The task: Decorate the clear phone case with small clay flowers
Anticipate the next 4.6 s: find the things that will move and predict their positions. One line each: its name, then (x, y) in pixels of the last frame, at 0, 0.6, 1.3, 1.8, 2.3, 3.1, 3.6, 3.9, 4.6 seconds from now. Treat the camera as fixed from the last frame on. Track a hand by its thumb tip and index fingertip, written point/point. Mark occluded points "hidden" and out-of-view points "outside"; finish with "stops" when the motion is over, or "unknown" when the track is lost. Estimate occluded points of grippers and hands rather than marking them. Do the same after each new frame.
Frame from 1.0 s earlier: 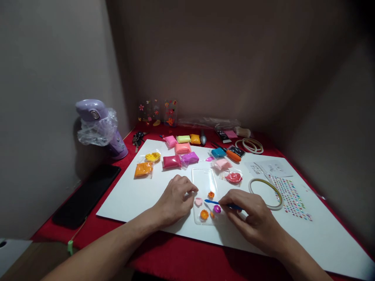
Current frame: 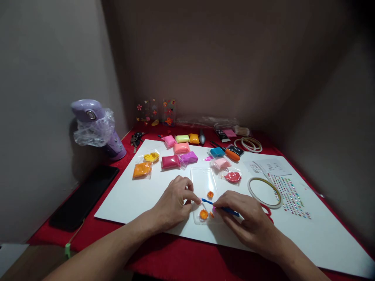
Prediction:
blue clay sculpting tool: (220, 206) (219, 204) (219, 207) (222, 207) (221, 207) (222, 208) (220, 207) (226, 206) (228, 206)
left hand: (193, 202)/(203, 205) (197, 201)/(203, 204) (195, 201)/(203, 204) (192, 202)/(203, 205) (194, 202)/(203, 204) (193, 203)/(203, 205) (193, 203)/(203, 205) (188, 198)/(198, 201) (196, 200)/(198, 197)
right hand: (223, 209)/(215, 210) (222, 208)/(213, 207) (222, 212)/(214, 211) (222, 210)/(218, 212) (221, 210)/(217, 211) (221, 211)/(217, 213) (220, 211)/(217, 211) (225, 209)/(222, 209) (227, 206)/(225, 210)

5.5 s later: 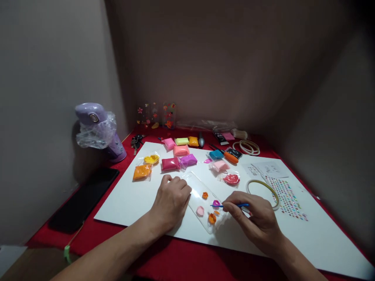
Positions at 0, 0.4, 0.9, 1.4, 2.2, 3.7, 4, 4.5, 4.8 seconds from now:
blue clay sculpting tool: (229, 205) (225, 211) (222, 214) (223, 213) (221, 214) (220, 218) stops
left hand: (187, 192)/(188, 198) (184, 205)/(201, 209) (196, 208)/(204, 213) stops
right hand: (227, 204)/(226, 209) (224, 211)/(223, 215) (221, 216)/(219, 219) (221, 214)/(219, 217) (219, 217)/(217, 220) stops

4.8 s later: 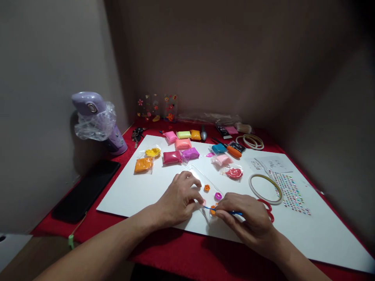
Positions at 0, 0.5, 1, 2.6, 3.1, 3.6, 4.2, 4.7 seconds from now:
blue clay sculpting tool: (223, 211) (222, 212) (223, 213) (216, 219) (215, 219) (216, 220) (219, 220) (224, 214)
right hand: (220, 212)/(218, 215) (220, 215)/(216, 216) (219, 215)/(216, 217) (215, 222)/(212, 226) (214, 224)/(212, 228) (214, 225)/(211, 229) (217, 222)/(214, 226) (222, 217)/(217, 219)

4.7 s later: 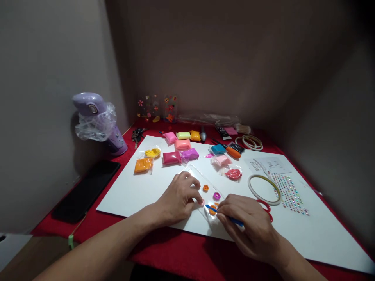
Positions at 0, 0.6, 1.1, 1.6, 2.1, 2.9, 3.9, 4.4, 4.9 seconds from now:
blue clay sculpting tool: (223, 215) (223, 211) (223, 205) (223, 204) (224, 206) (223, 205) (222, 205) (223, 208) (222, 212)
left hand: (201, 202)/(203, 205) (200, 201)/(204, 205) (197, 198)/(201, 200) (193, 198)/(199, 201) (196, 198)/(199, 201) stops
right hand: (221, 217)/(216, 219) (222, 213)/(217, 215) (224, 208)/(219, 208) (223, 206)/(220, 209) (224, 208)/(221, 211) (222, 208)/(219, 210) (222, 208)/(218, 208) (223, 211)/(219, 212) (222, 216)/(217, 215)

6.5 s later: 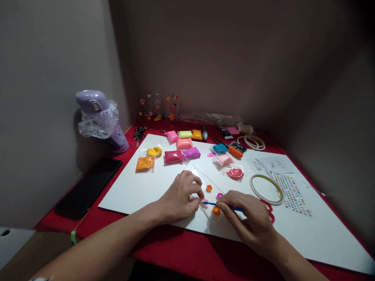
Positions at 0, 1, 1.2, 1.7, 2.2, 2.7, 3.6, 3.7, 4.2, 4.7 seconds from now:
blue clay sculpting tool: (223, 206) (230, 205) (227, 205) (232, 197) (231, 202) (227, 202) (228, 201) (227, 202) (229, 199) (231, 197)
right hand: (223, 208)/(220, 209) (228, 203)/(226, 209) (223, 204)/(224, 207) (230, 197)/(231, 201) (225, 202)/(227, 210) (222, 202)/(222, 209) (224, 201)/(226, 210) (224, 201)/(225, 209) (225, 199)/(227, 207) (228, 196)/(228, 203)

